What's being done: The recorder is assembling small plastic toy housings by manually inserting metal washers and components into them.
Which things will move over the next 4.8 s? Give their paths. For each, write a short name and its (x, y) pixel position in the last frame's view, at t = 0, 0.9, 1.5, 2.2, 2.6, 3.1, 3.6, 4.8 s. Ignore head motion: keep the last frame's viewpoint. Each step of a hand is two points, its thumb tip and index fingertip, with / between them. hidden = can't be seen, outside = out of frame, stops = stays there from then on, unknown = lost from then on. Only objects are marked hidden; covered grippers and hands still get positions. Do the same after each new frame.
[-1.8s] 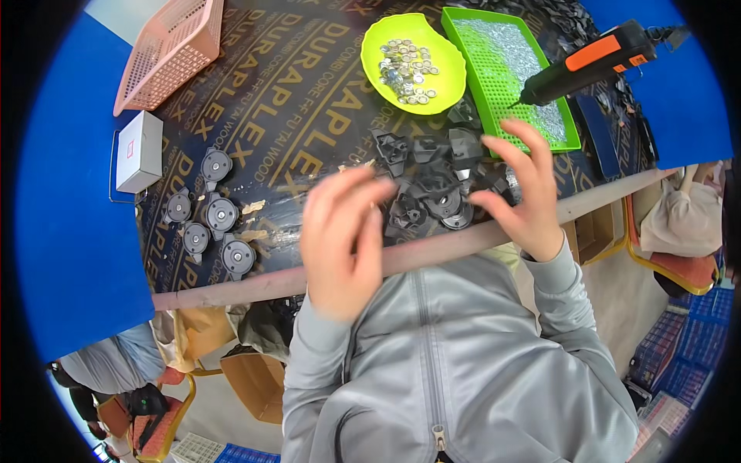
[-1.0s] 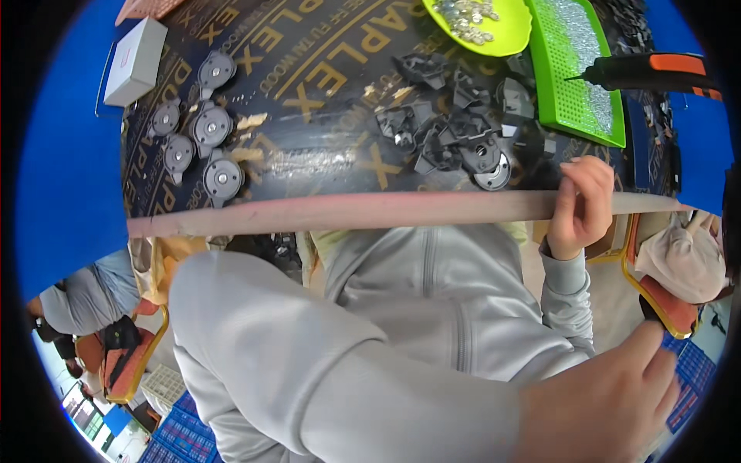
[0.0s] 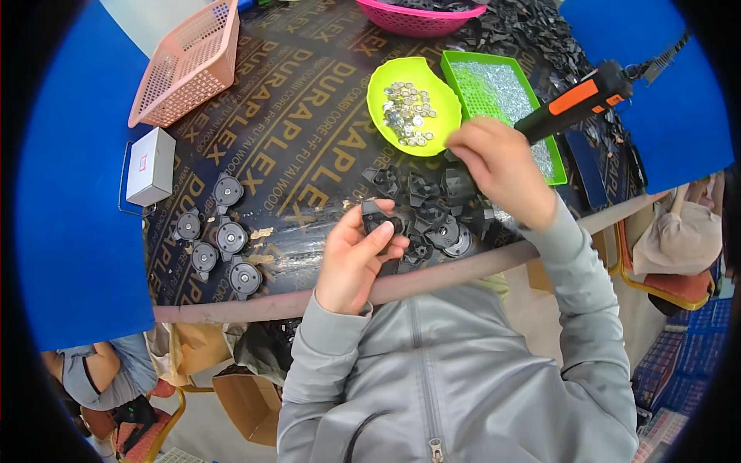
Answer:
black plastic housing: (381, 221) (396, 218) (391, 216) (404, 223) (377, 220) (405, 222) (410, 224) (404, 227)
small metal washer: hidden hidden hidden (401, 221) (386, 212) (404, 217) (412, 223) (405, 227)
left hand: (384, 226)/(389, 206) (380, 220)/(397, 198) (373, 219)/(388, 196) (389, 225)/(401, 199) (368, 224)/(383, 200) (387, 227)/(400, 200) stops
right hand: (460, 146)/(459, 143) (433, 134)/(432, 128) (418, 196)/(412, 191) (428, 238)/(415, 223) (414, 233)/(408, 219) (427, 212)/(418, 201) (436, 232)/(420, 218) (425, 228)/(416, 216)

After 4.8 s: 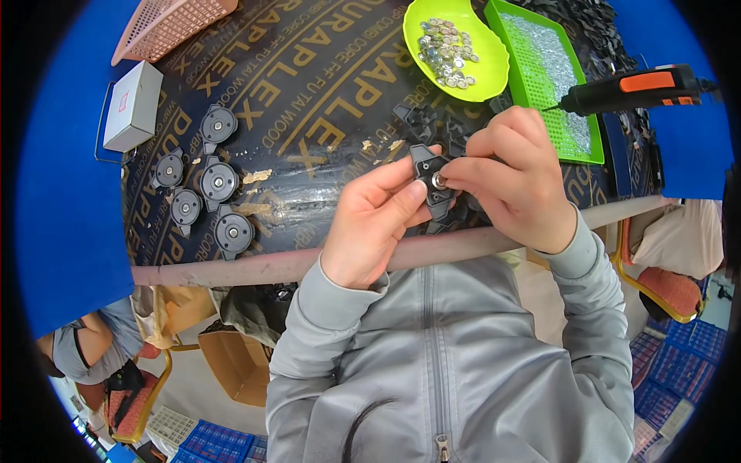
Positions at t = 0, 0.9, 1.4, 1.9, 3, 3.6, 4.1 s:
black plastic housing: (433, 181) (390, 173) (374, 170) (369, 172) (444, 206) (447, 215) (441, 208)
small metal washer: (439, 181) (393, 170) (381, 168) (378, 169) (448, 207) hidden hidden
round black plastic cover: (482, 193) (482, 193) (482, 193) hidden (501, 198) (463, 220) (455, 212)
left hand: (423, 182)/(437, 149) (377, 178)/(393, 147) (357, 172)/(374, 142) (357, 173)/(369, 142) (419, 206)/(433, 178) (423, 224)/(443, 188) (426, 218)/(434, 186)
right hand: (463, 185)/(457, 168) (519, 126)/(518, 112) (535, 162)/(531, 154) (483, 191)/(492, 146) (516, 225)/(513, 211) (481, 248)/(475, 235) (478, 243)/(468, 228)

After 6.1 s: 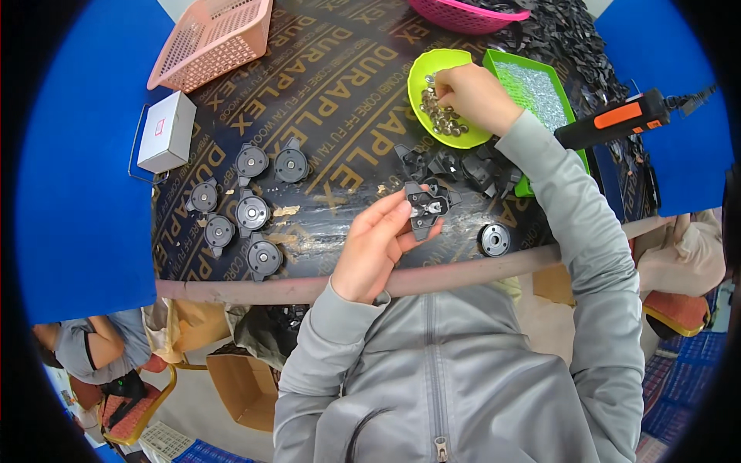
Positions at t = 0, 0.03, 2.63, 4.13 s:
small metal washer: hidden hidden (458, 110) (427, 212)
right hand: (446, 99)/(445, 94) (446, 99)/(446, 93) (469, 108)/(470, 102) (541, 210)/(534, 199)

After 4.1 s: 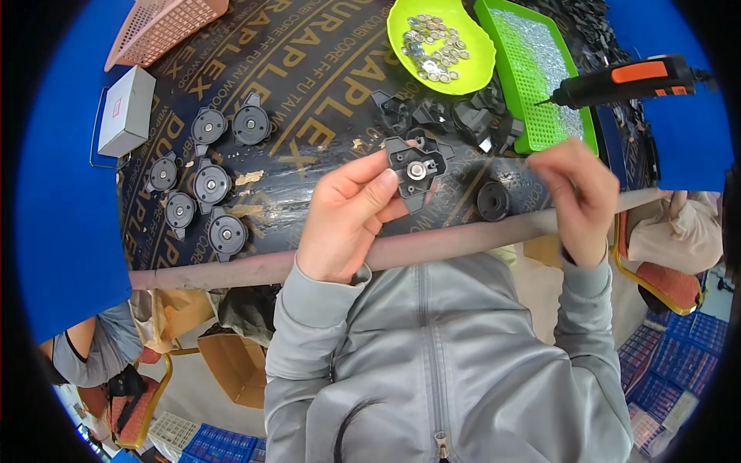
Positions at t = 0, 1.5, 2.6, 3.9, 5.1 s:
black plastic housing: (416, 170) (416, 165) (423, 175) (252, 167) (251, 170)
round black cover with metal ring: (493, 201) (436, 172) (438, 177) (256, 165) (253, 167)
black plastic housing: (430, 148) (430, 148) (430, 148) (430, 148) (446, 180)
left hand: (392, 173)/(413, 149) (400, 172)/(410, 142) (400, 175)/(416, 148) (246, 173)/(235, 143) (436, 197)/(442, 171)
right hand: (550, 171)/(544, 158) (435, 158)/(436, 139) (432, 156)/(441, 146) (591, 407)/(607, 433) unknown

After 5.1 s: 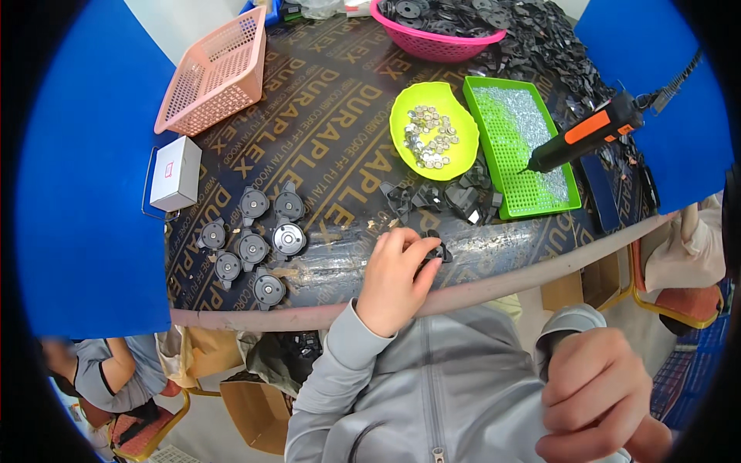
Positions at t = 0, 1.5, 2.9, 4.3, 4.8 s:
black plastic housing: (434, 250) (420, 270) (420, 254) (436, 253) (427, 250)
handful of black plastic housings: hidden (560, 102) (470, 213) stops
left hand: (433, 263)/(436, 242) (420, 277)/(428, 244) (419, 257)/(417, 225) (434, 265)/(433, 234) (426, 263)/(426, 231)

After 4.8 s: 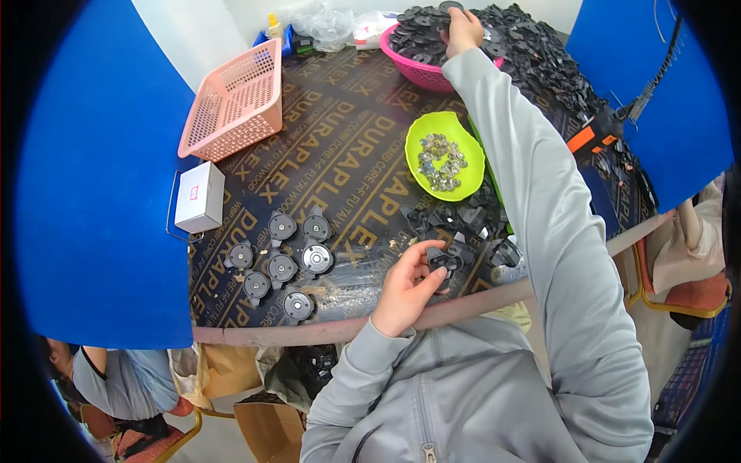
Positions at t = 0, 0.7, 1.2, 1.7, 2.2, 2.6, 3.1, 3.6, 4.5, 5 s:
black plastic housing: (445, 263) (413, 251) (413, 252) (418, 245) (418, 245) (424, 244) (428, 248) (430, 252) (424, 244) (424, 237)
handful of round black covers: (453, 16) (473, 238) (448, 258) stops
small metal washer: hidden hidden hidden hidden hidden (445, 165) (435, 242) (433, 248) (426, 242) (424, 236)
left hand: (445, 273)/(444, 245) (412, 254)/(406, 234) (409, 253)/(403, 234) (409, 250)/(415, 230) (409, 251)/(416, 230) (411, 252)/(420, 228) (418, 255)/(425, 232) (421, 261)/(426, 235) (413, 254)/(424, 229) (403, 248)/(414, 225)
right hand: (451, 9)/(457, 8) (466, 252)/(458, 225) (460, 257)/(452, 220) (439, 165)/(439, 161) unknown

